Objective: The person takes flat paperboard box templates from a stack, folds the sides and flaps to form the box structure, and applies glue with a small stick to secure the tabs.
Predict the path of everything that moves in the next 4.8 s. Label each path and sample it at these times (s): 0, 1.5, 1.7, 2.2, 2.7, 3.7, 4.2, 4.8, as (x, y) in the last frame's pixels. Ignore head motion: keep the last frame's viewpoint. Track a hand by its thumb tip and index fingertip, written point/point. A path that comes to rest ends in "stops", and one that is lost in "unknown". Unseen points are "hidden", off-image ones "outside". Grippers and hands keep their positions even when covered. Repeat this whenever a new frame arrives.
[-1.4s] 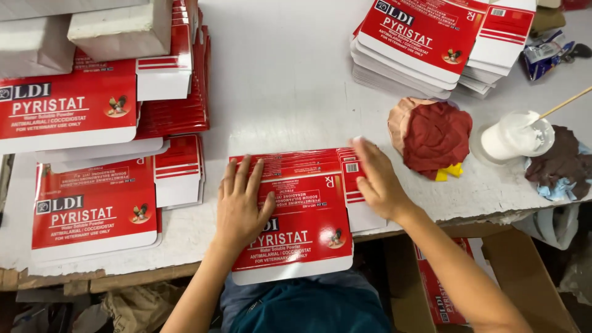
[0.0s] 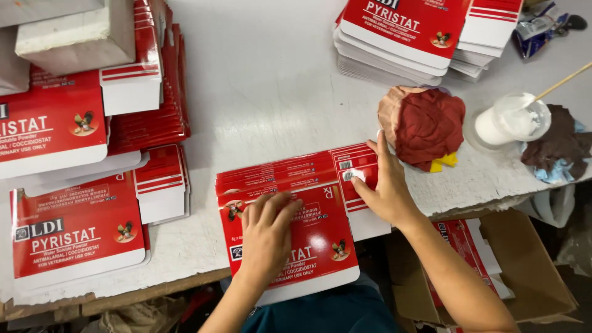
red Pyristat box template: (416, 20) (407, 9) (356, 89) (301, 228) (296, 221) (308, 221) (304, 222) (298, 223)
left hand: (284, 220)/(283, 194) (316, 213)/(315, 186) (304, 212)/(303, 185) (226, 189)/(229, 180) (235, 195)/(215, 166) (290, 220)/(242, 180) (289, 218)/(237, 182) (281, 214)/(234, 192)
right hand: (354, 179)/(385, 130) outside (499, 75)/(579, 11) (387, 170)/(414, 127) (375, 171)/(397, 125) (370, 177)/(381, 145) (278, 203)/(260, 174) (331, 173)/(332, 137)

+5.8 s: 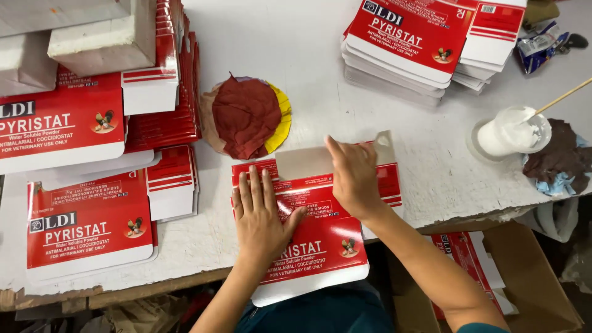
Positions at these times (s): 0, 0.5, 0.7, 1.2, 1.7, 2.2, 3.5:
red Pyristat box template: (310, 227) (319, 237) (319, 250) (302, 240) stops
red Pyristat box template: (421, 32) (421, 32) (421, 32) (421, 32) (421, 32) (421, 39) (317, 251)
left hand: (304, 210)/(261, 173) (297, 208)/(250, 171) (280, 197)/(262, 186) (300, 207)/(266, 169) (318, 230)/(298, 189) (309, 229)/(296, 192) (223, 184)/(249, 183)
right hand: (338, 165)/(331, 143) (418, 161)/(437, 132) (397, 169)/(401, 130) (364, 169)/(376, 137) (385, 104)/(405, 53) (430, 76)/(444, 44) (379, 181)/(386, 144)

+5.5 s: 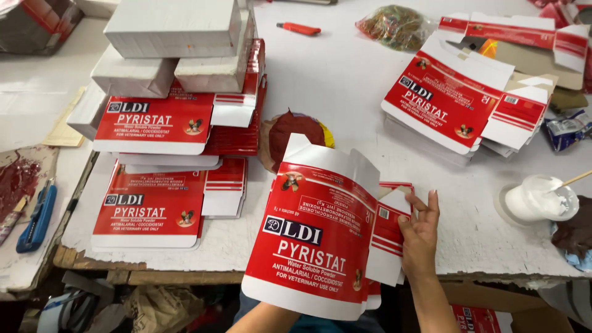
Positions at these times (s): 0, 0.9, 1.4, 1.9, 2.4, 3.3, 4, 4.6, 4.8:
red Pyristat box template: (324, 231) (320, 225) (327, 219) (337, 197) (329, 262) (336, 248) (337, 246) (342, 244) (348, 244)
right hand: (401, 215)/(433, 190) (394, 213)/(430, 190) (412, 214)/(412, 200) (426, 213)/(426, 189) (408, 219)/(407, 193) (409, 226)/(437, 185) (405, 219)/(443, 187) (467, 231)/(518, 200) (581, 243)/outside

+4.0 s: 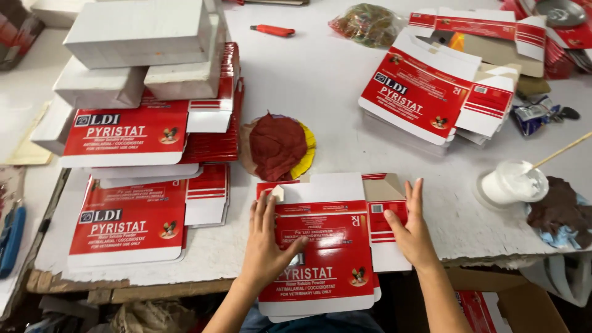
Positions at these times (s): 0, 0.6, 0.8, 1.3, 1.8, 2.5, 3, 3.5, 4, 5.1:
red Pyristat box template: (322, 245) (327, 243) (328, 245) (322, 240) (324, 243) (323, 243) (326, 241) (321, 236) (349, 250) (350, 257)
left hand: (308, 243)/(271, 197) (314, 244)/(272, 199) (317, 245)/(278, 198) (316, 243)/(276, 197) (315, 242)/(278, 197) (314, 243)/(278, 197) (315, 240)/(276, 196) (311, 235)/(272, 205) (300, 204)/(302, 187) (303, 204)/(303, 205)
right hand: (385, 212)/(418, 178) (444, 218)/(486, 184) (545, 219)/outside (489, 187)/(516, 170) (494, 184)/(515, 174) (420, 192)/(411, 177) (357, 204)/(346, 185) (340, 202)/(337, 178) (403, 193)/(427, 161) (403, 198)/(411, 172)

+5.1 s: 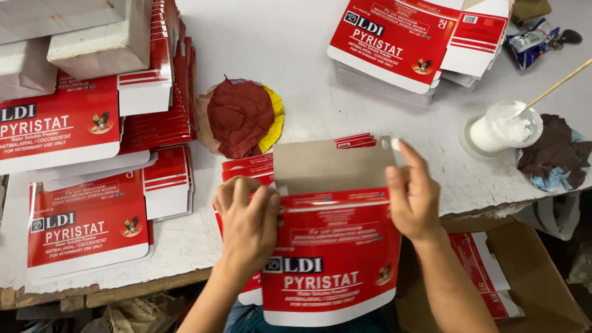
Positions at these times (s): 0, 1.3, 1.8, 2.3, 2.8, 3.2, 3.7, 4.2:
red Pyristat box template: (331, 240) (300, 248) (303, 231) (303, 232) (303, 232) hidden hidden hidden
red Pyristat box template: (405, 37) (405, 37) (405, 37) (376, 78) (304, 222) (291, 231) (324, 236) (312, 224)
left hand: (272, 194)/(273, 194) (268, 200)/(240, 190) (303, 206)/(281, 172) (269, 203)/(285, 181) (228, 194)/(242, 200) (212, 198)/(228, 196) (257, 188)/(258, 198) (290, 210)/(256, 175)
right hand: (385, 173)/(393, 142) (366, 177)/(372, 145) (371, 156)/(406, 114) (396, 134)/(388, 104) (410, 192)/(442, 137) (386, 206)/(410, 150) (412, 187)/(386, 159) (387, 183)/(409, 142)

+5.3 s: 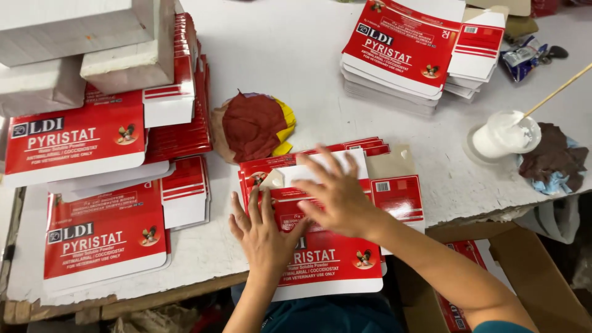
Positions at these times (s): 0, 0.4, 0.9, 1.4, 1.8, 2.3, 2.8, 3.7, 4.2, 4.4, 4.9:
red Pyristat box template: (328, 227) (324, 224) (323, 227) (342, 246) (319, 225) (323, 231) (313, 238) (336, 282) hidden hidden hidden
red Pyristat box template: (412, 44) (412, 44) (412, 44) (412, 44) (412, 44) (412, 44) (412, 44) (323, 223) (293, 234) (329, 242) (318, 225)
left hand: (306, 221)/(263, 189) (309, 221)/(262, 191) (289, 213)/(263, 195) (278, 202)/(282, 200) (301, 211)/(264, 178) (307, 217)/(258, 174) (296, 211)/(261, 178) (247, 191)/(271, 191) (215, 216)/(220, 212) (255, 188)/(260, 180) (281, 206)/(251, 177)
right hand: (303, 205)/(298, 181) (389, 180)/(403, 146) (370, 182)/(386, 148) (392, 185)/(405, 153) (341, 166)/(334, 143) (409, 172)/(437, 145) (375, 176)/(395, 144) (391, 241)/(384, 190) (386, 196)/(409, 141) (401, 182)/(407, 145) (390, 185)/(413, 137)

